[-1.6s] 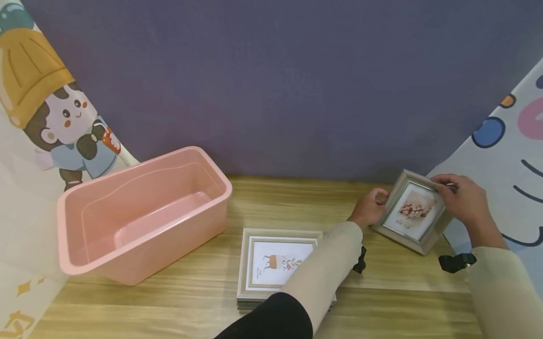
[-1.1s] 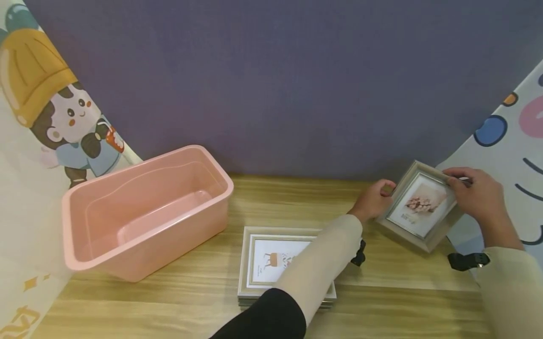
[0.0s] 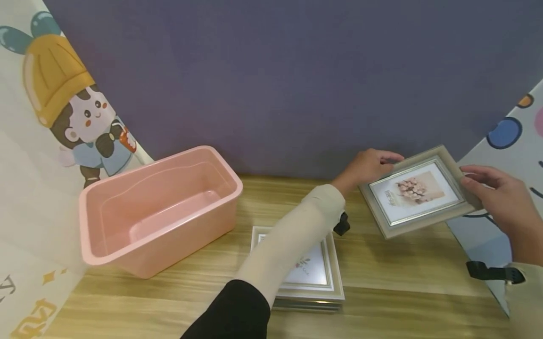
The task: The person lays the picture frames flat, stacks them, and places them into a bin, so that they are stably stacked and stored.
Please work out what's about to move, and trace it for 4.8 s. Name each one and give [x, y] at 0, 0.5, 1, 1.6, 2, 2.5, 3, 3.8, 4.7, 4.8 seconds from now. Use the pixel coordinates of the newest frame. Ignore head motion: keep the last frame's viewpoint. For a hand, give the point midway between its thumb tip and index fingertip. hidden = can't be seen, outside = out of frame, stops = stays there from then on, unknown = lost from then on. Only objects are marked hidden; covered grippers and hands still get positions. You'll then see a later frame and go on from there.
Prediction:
silver picture frame with flower photo: [415, 192] [399, 199] [373, 209] [344, 218] [330, 224] [323, 225] stops
left hand: [406, 162] [391, 165] [369, 174] [341, 181] [327, 188] [316, 190] [301, 187] [284, 193] [283, 203] [281, 201]
right hand: [469, 171] [443, 184] [419, 194] [391, 203] [375, 211] [368, 210] [374, 210] stops

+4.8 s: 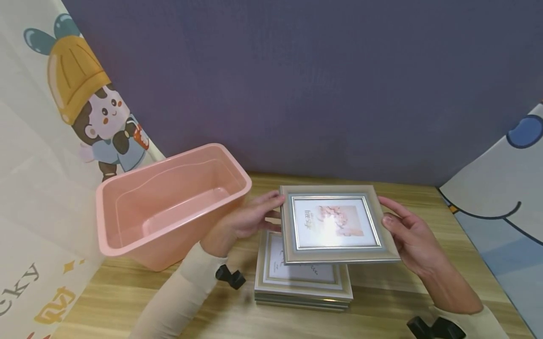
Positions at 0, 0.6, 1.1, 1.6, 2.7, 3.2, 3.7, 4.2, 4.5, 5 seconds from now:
silver picture frame with flower photo: [334, 223] [327, 227] [320, 231] [311, 237] [301, 253] stops
left hand: [290, 199] [282, 199] [277, 201] [270, 208] [265, 223] stops
right hand: [384, 209] [377, 214] [368, 219] [356, 227] [344, 244] stops

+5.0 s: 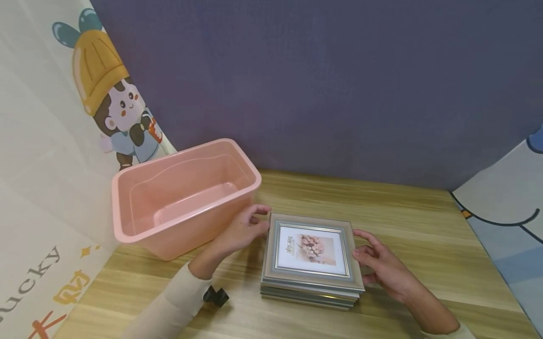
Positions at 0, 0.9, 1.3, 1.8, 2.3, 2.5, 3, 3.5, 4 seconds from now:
pink plastic bin: [185, 200] [185, 200] [185, 200] [185, 200] [186, 197] [186, 198] [188, 200] [200, 197] [212, 192]
left hand: [273, 217] [227, 199] [212, 205] [210, 209] [207, 212] [208, 212] [206, 216] [216, 212] [226, 209]

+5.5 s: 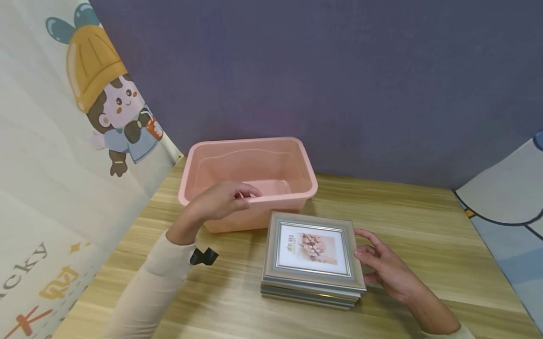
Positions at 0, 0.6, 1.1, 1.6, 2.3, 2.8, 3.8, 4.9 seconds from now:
pink plastic bin: [248, 185] [248, 190] [255, 196] [273, 193] [297, 194] [303, 196] [310, 190] [310, 190]
left hand: [257, 201] [257, 209] [259, 217] [277, 213] [299, 216] [307, 220] [310, 213] [262, 239]
right hand: [358, 242] [349, 253] [343, 265] [346, 260] stops

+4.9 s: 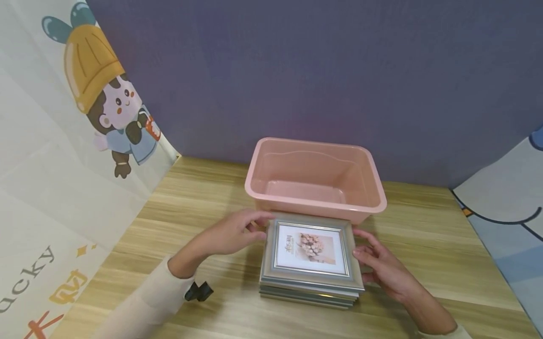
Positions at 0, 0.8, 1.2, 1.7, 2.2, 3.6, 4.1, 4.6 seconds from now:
silver picture frame with flower photo: [311, 249] [310, 249] [311, 249] [314, 243] [323, 229] [312, 245] [302, 259] [296, 273]
stack of picture frames: [309, 293] [309, 293] [309, 294] [314, 286] [325, 270] [312, 289] [300, 308] [290, 327]
left hand: [274, 227] [268, 235] [269, 236] [273, 230] [282, 220] [270, 233] [256, 245] [248, 256]
right hand: [355, 241] [358, 239] [363, 241] [363, 237] [369, 219] [362, 240] [354, 256] [351, 272]

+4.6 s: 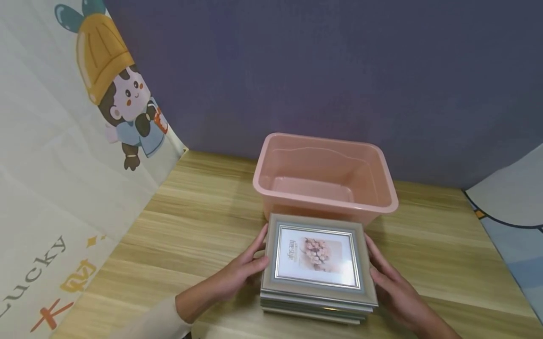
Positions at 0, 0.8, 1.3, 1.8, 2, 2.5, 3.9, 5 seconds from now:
silver picture frame with flower photo: [317, 255] [319, 259] [321, 257] [339, 224] [341, 220] [341, 222] [343, 192] [349, 139]
stack of picture frames: [315, 307] [316, 314] [319, 317] [346, 281] [348, 279] [343, 288] [336, 265] [343, 195]
left hand: [270, 240] [268, 244] [267, 241] [286, 212] [287, 207] [278, 206] [270, 170] [290, 124]
right hand: [371, 252] [377, 254] [383, 251] [399, 216] [401, 212] [412, 215] [428, 184] [415, 132]

